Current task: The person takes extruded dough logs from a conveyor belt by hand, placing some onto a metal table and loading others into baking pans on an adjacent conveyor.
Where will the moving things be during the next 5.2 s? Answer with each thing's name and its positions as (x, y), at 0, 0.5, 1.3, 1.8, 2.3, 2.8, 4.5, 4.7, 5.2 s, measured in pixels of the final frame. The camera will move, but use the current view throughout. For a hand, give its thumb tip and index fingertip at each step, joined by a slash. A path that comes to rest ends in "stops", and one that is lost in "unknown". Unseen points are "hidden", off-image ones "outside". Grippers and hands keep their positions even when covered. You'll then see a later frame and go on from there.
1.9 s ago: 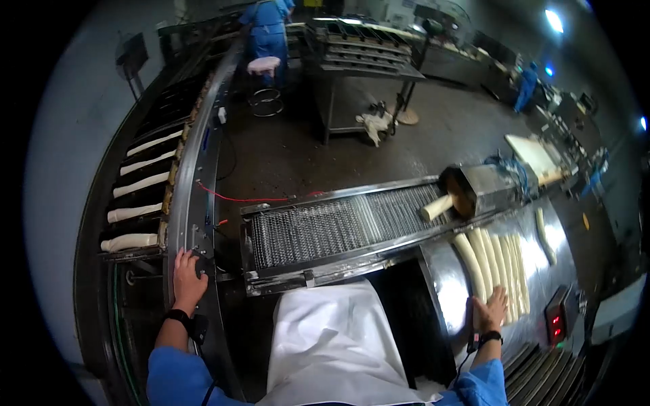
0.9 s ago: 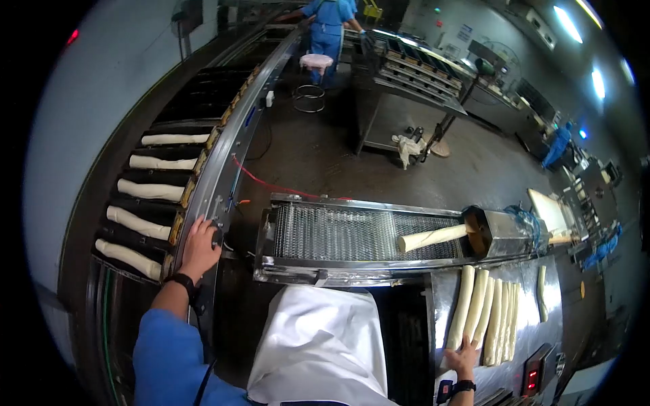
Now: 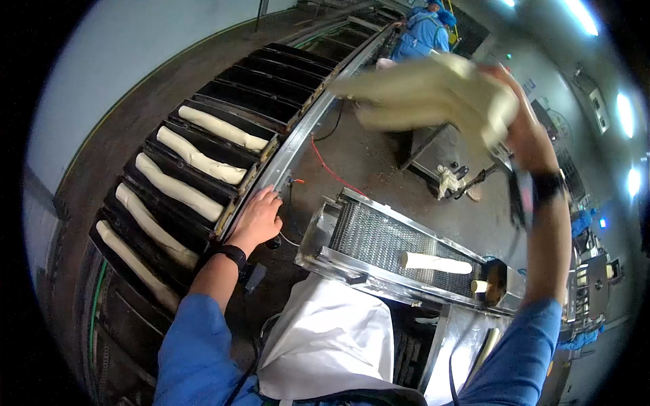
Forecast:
bunch of three dough logs: (437, 93) (160, 167) stops
dough log: (437, 263) (424, 249) (376, 51) (313, 81) (313, 81) (316, 83) (560, 242) (550, 255) hidden
dough log: (479, 287) (479, 287) (479, 287) (479, 287) (441, 167) (393, 27) hidden hidden (218, 122)
dough log: hidden hidden hidden hidden hidden hidden (460, 180) (458, 178) (417, 100)
left hand: (275, 218)/(277, 201) (289, 196)/(290, 185) (302, 172)/(304, 163) (313, 155)/(314, 148) (323, 142)/(324, 135) (333, 99)/(331, 102) (435, 171)/(439, 164) (436, 171)/(438, 164) (407, 94)/(406, 102)
right hand: (510, 81)/(480, 70) (381, 231)/(380, 214) (422, 60)/(414, 60) (405, 197)/(404, 172) (428, 194)/(430, 185) (430, 55)/(421, 52) (558, 257)/(569, 253) (523, 264)/(533, 263) (483, 276)/(487, 267)

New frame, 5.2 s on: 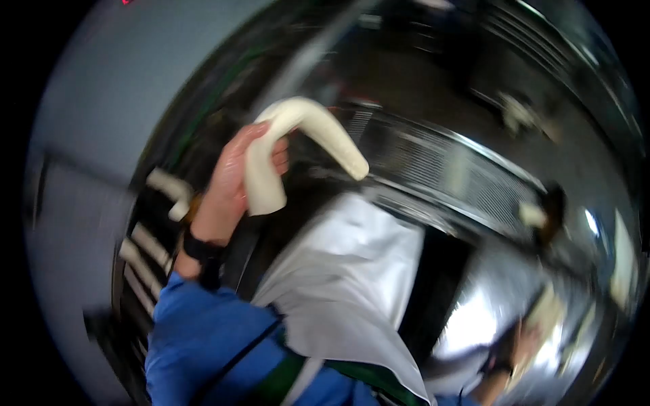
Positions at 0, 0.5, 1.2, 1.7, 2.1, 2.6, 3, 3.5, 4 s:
dough log: (171, 189) (171, 189) (171, 189) (171, 189) (171, 189) (121, 205) hidden hidden hidden
dough log: (300, 117) (144, 247) (149, 255) (149, 255) (151, 250) (141, 257) hidden hidden hidden
dough log: (531, 214) (531, 214) (494, 182) (492, 185) (475, 188) (517, 232) (510, 316) (503, 332) (503, 332)
dough log: hidden hidden hidden hidden hidden hidden (505, 201) (505, 201) (488, 194)
left hand: (264, 125)/(285, 130) (156, 252)/(156, 257) (157, 317)/(163, 322) (154, 286)/(146, 285) (163, 262)/(154, 251) (169, 264)/(161, 250) (165, 182)/(161, 172) (382, 116)/(398, 113) (251, 140)/(257, 123)
right hand: (519, 330)/(530, 318) (514, 297)/(529, 300) (444, 181)/(447, 156) (433, 178)/(438, 158) (422, 185)/(426, 167) (521, 262)/(528, 257) (474, 349)/(484, 345) (440, 168)/(438, 149) (432, 192)/(435, 169)

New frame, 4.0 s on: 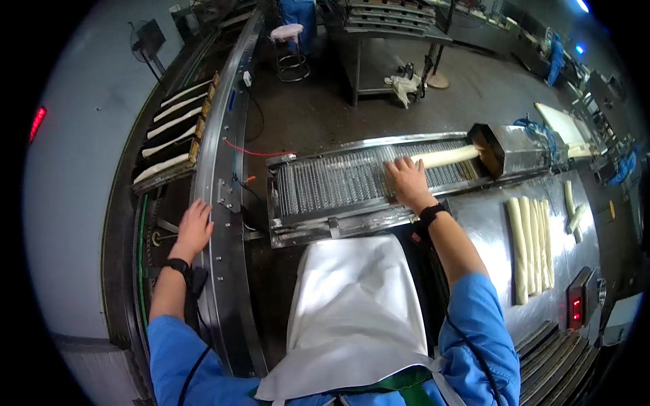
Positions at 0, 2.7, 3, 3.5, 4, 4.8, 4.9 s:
dough log: (439, 159) (512, 232) stops
dough log: hidden (431, 159) (472, 206) (500, 236) (498, 227) stops
left hand: (211, 224)/(209, 205) (227, 236)/(215, 210) (217, 233)/(214, 209) stops
right hand: (397, 184)/(389, 164) (402, 169)/(409, 157) (495, 240)/(503, 236) (502, 280)/(532, 288) (503, 266)/(531, 247) (492, 262)/(525, 247) (492, 262)/(523, 246)

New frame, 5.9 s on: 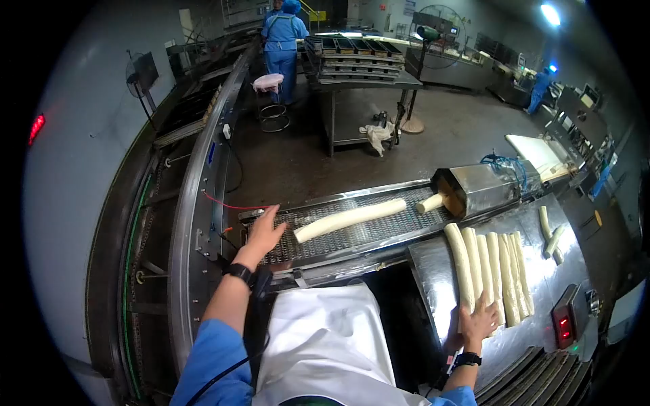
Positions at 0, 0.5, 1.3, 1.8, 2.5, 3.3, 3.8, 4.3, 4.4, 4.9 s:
dough log: (349, 218) (334, 227) (388, 270) (457, 268) (455, 265) hidden hidden hidden hidden hidden
dough log: (431, 203) (431, 203) (431, 203) (390, 210) (363, 232) (135, 227) (133, 271) (128, 299) (129, 303) (124, 332)
bunch of three dough logs: hidden hidden hidden (467, 266) (467, 266) (453, 273) (248, 204) (117, 250) stops
dough log: hidden hidden hidden hidden (428, 202) (428, 202) (428, 202) (428, 202) (419, 200) (353, 190)
left hand: (284, 226)/(277, 206) (311, 251)/(307, 234) (389, 292)/(390, 286) (376, 237)/(378, 206) (348, 252)/(344, 236) (147, 211)/(153, 211) (150, 249)/(138, 259) (145, 286)/(131, 286) (146, 290)/(132, 289) (136, 280)/(124, 275)
right hand: (463, 310)/(486, 292) (463, 312)/(487, 287) (414, 294)/(433, 264) (455, 312)/(481, 298) (453, 311)/(474, 280) (437, 309)/(447, 298) (310, 134)/(293, 148) (202, 181)/(200, 174) (278, 212)/(274, 199) (307, 185)/(309, 176)

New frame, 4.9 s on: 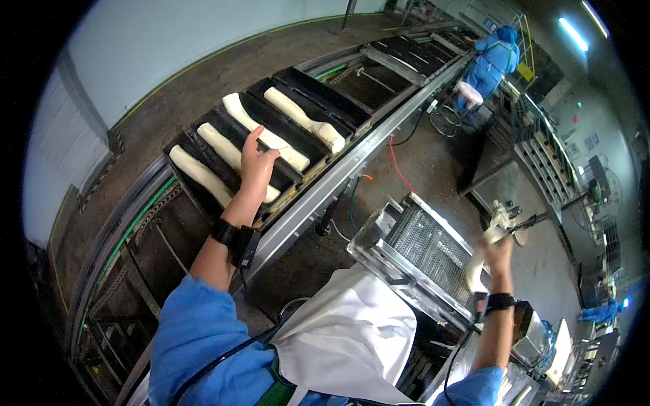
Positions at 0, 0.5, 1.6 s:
bunch of three dough logs: (266, 137) (235, 153) hidden
dough log: (481, 259) (300, 109) (300, 109)
left hand: (277, 150)/(263, 128) (251, 129)/(224, 134) (213, 189)/(214, 182)
right hand: (483, 239)/(489, 234) (505, 205)/(495, 149) (452, 287)/(459, 278)

